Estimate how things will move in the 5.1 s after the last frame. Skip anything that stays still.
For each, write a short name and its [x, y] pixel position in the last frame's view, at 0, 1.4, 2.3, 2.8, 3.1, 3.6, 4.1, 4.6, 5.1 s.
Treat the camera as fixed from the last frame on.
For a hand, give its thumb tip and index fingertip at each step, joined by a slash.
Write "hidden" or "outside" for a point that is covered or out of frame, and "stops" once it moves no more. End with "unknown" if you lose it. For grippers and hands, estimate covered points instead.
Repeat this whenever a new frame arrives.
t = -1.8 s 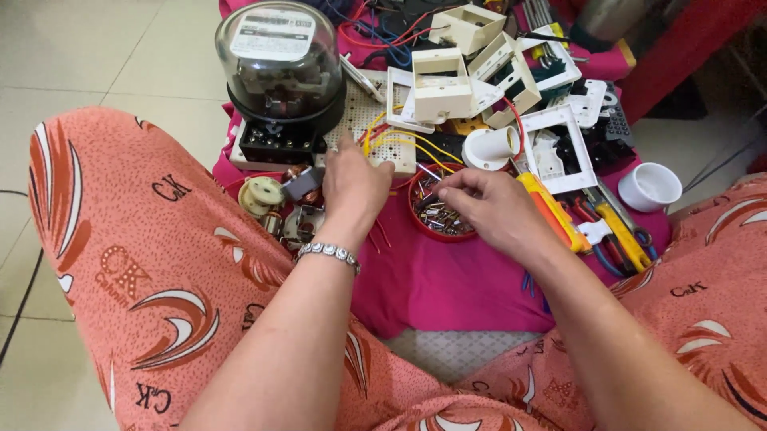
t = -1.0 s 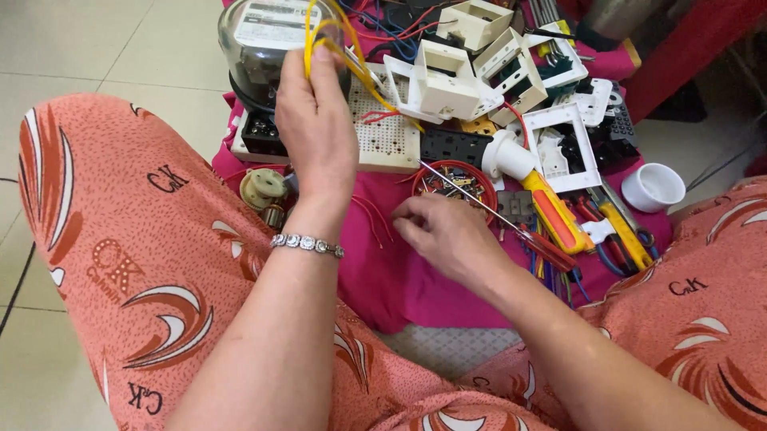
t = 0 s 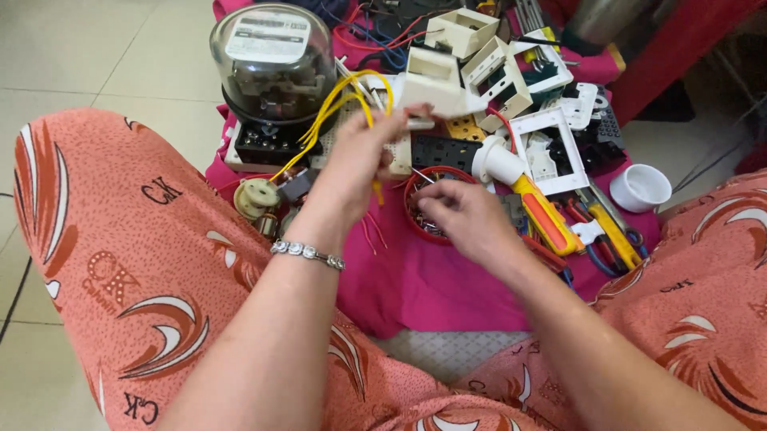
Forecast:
bundle of yellow and red wires: [354, 108] [421, 165] [418, 114] [360, 73] [324, 71] [307, 87] [359, 98] [338, 107] [355, 109]
white lamp socket: [496, 163] [496, 163] [482, 167] [478, 168] [490, 163] stops
cream plastic switch box: [434, 79] [446, 96] stops
left hand: [403, 113]/[397, 123] [457, 191]/[450, 206] [423, 110]/[437, 117] [345, 66]/[372, 57] [281, 42]/[301, 17] [285, 62]/[306, 69] [375, 108]/[385, 117] [342, 84]/[360, 88] [372, 99]/[383, 109]
right hand: [427, 209]/[419, 201] [455, 166]/[440, 171] [468, 173]/[470, 145] [468, 182]/[481, 147] [485, 175]/[522, 139] [400, 215]/[399, 210] [362, 244]/[372, 222] [421, 185]/[414, 172] [501, 126]/[505, 117]

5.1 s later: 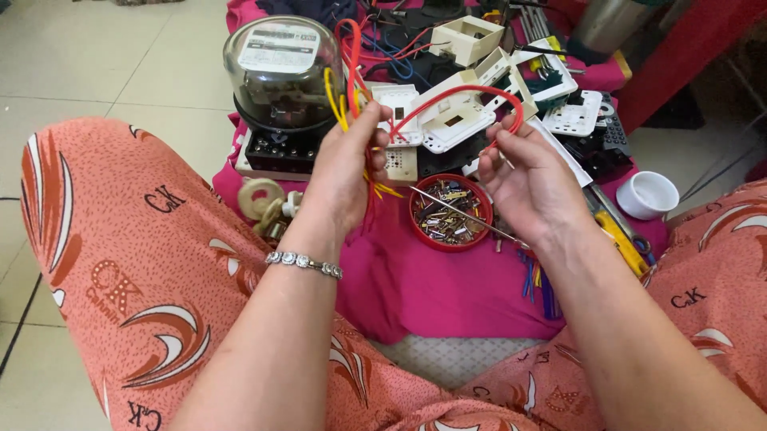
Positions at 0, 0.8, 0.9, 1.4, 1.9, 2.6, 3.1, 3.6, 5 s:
bundle of yellow and red wires: [357, 114] [394, 135] [391, 124] [445, 172] [536, 113] [400, 181] [372, 171] [359, 125] [352, 70]
cream plastic switch box: [446, 102] [446, 102] [446, 102] [446, 102] [446, 102] [446, 102] [446, 102] [435, 78] outside
white switch plate: [398, 114] [398, 114] [398, 114] [398, 114] [398, 114] [398, 114] [398, 114] [398, 114] [394, 90]
left hand: [374, 104]/[385, 113] [380, 91]/[445, 121] [418, 118]/[443, 123] [462, 212]/[440, 242] [481, 183]/[479, 173] [387, 114]/[398, 118] [361, 47]/[389, 92] [377, 38]/[379, 55] [352, 22]/[364, 45]
right hand: [502, 129]/[507, 120] [456, 157]/[449, 147] [456, 158]/[452, 150] [483, 119]/[447, 170] [549, 101]/[532, 91] [471, 246]/[428, 243] [451, 220]/[436, 191] [445, 119]/[471, 75] [390, 104]/[420, 84]

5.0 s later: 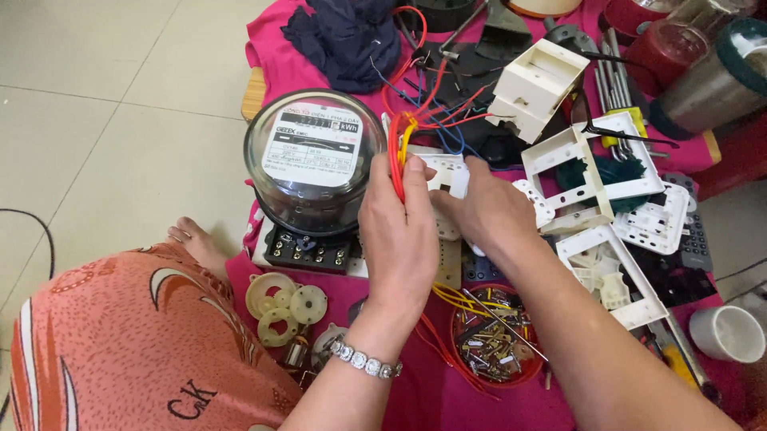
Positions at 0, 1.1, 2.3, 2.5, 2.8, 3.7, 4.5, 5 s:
bundle of yellow and red wires: [407, 210] [412, 213] [418, 227] [417, 227] [426, 226] [411, 227] [451, 254] [463, 262]
white switch plate: [443, 182] [437, 180] [442, 179] [442, 177] [451, 195] [466, 225] [450, 108] [450, 126]
white switch plate: [395, 149] [395, 149] [395, 149] [395, 149] [395, 149] [395, 149] [395, 149] [416, 110]
left hand: [414, 159]/[424, 171] [416, 167]/[425, 183] [437, 177]/[446, 191] [435, 176]/[446, 189] [443, 178]/[453, 194] [427, 179]/[438, 194] [473, 234]/[480, 245] [495, 253]/[492, 268]
right hand: [437, 197]/[472, 164] [433, 199]/[469, 150] [444, 200]/[454, 180] [438, 195]/[447, 171] [446, 192]/[452, 186] [461, 223]/[464, 175] [468, 113]/[470, 102] [443, 132]/[452, 129]

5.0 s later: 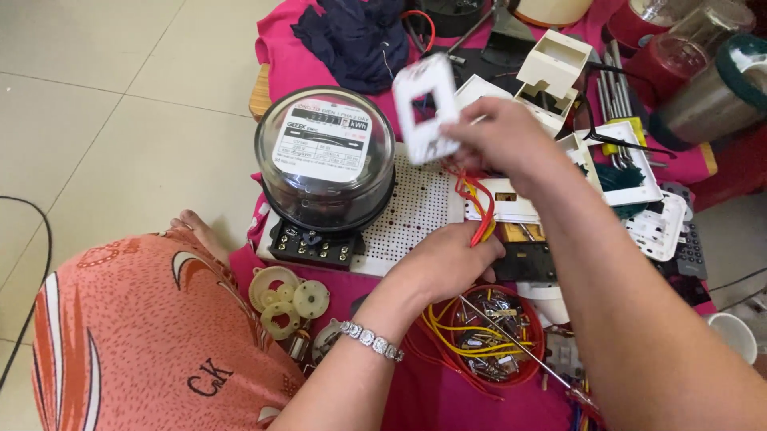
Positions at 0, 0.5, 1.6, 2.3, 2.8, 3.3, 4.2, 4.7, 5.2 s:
bundle of yellow and red wires: [465, 257] [414, 224] [410, 228] [411, 226] [413, 230] [410, 225] stops
cream plastic switch box: [578, 165] [578, 165] [568, 188] [580, 118] [518, 78] [490, 65] stops
white switch plate: [425, 108] [473, 108] stops
white switch plate: [503, 200] [502, 199] [507, 98] stops
white rectangular cover frame: [621, 165] [621, 165] [621, 165] [621, 165] [621, 165] [621, 165] [639, 160] [556, 47] [539, 65]
left hand: [497, 249]/[494, 265] [421, 172]/[439, 178] [423, 180]/[433, 182] [423, 179]/[437, 179] [426, 179]/[437, 184] [428, 180]/[436, 188] [423, 178]/[435, 181] stops
right hand: [450, 131]/[458, 129] [520, 187]/[529, 167] [552, 217]/[603, 184] [621, 93]/[614, 104] [537, 98]/[572, 82] [514, 149]/[558, 94] [703, 177]/[687, 194] [588, 63]/[590, 52] [621, 151]/[641, 132]

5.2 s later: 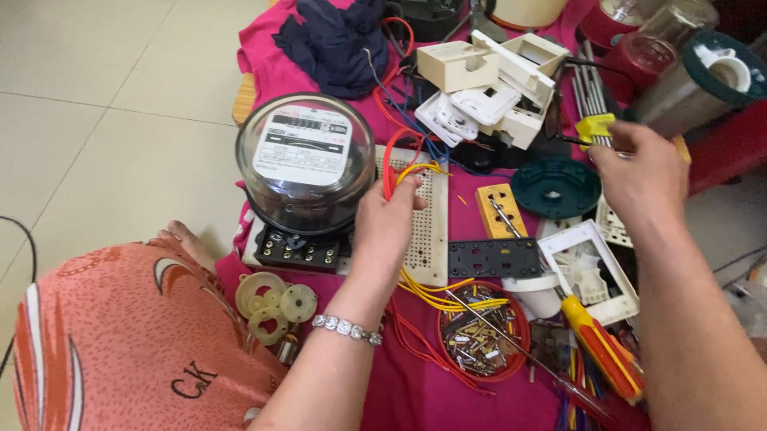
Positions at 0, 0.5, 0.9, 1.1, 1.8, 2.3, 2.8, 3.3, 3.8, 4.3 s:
bundle of yellow and red wires: [398, 227] [391, 239] [390, 247] [387, 243] [427, 227] [461, 235] [479, 237] [509, 257] [516, 247] [514, 243]
dark green round lid: [555, 188] [567, 192] [573, 185] [516, 246] [463, 253] stops
left hand: [409, 181]/[419, 184] [423, 198]/[425, 219] [431, 210]/[422, 216] [422, 188]/[416, 203] [409, 126]/[468, 134] [426, 121]/[471, 149] [497, 201]/[485, 179] [444, 137]/[433, 121] [482, 273]/[523, 281] [472, 264]/[488, 252]
right hand: [598, 150]/[616, 131] [578, 200]/[600, 176] [602, 176]/[611, 166] [552, 226]/[550, 210] [494, 219]/[457, 227] [473, 246]/[457, 234] [488, 236]/[478, 230] [543, 220]/[521, 233] [526, 218]/[519, 194] [512, 244]/[505, 212]

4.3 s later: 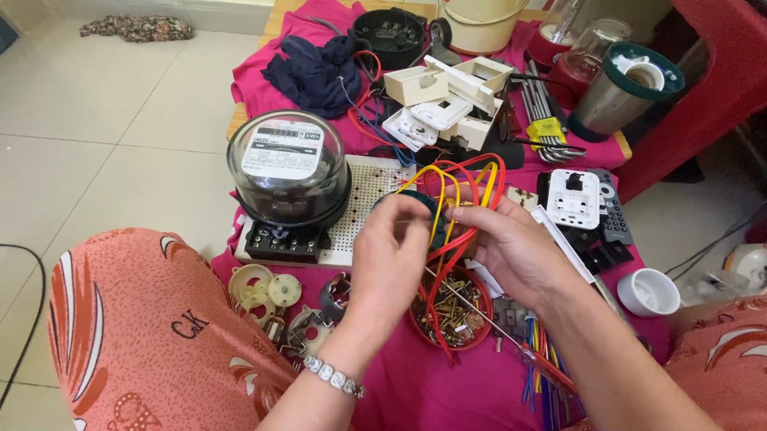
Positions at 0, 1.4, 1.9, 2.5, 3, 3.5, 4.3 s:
bundle of yellow and red wires: [461, 215] [411, 176] [393, 152] [395, 158] stops
white lamp socket: [487, 279] [487, 279] [487, 279] [487, 279] [487, 279] [501, 266] [499, 265]
dark green round lid: [413, 215] [413, 215] [413, 215] [413, 215] [413, 215] [424, 243] [435, 231]
left hand: [419, 226]/[433, 217] [385, 122]/[382, 129] [391, 147]/[370, 162] [416, 166]/[380, 144] [406, 230]/[388, 189] [426, 272]/[416, 238] [434, 263]/[432, 233]
right hand: [453, 210]/[449, 188] [509, 192]/[505, 181] [497, 186]/[491, 165] [496, 194]/[476, 176] [529, 223]/[518, 208] [492, 274]/[496, 244] [477, 249]/[484, 226]

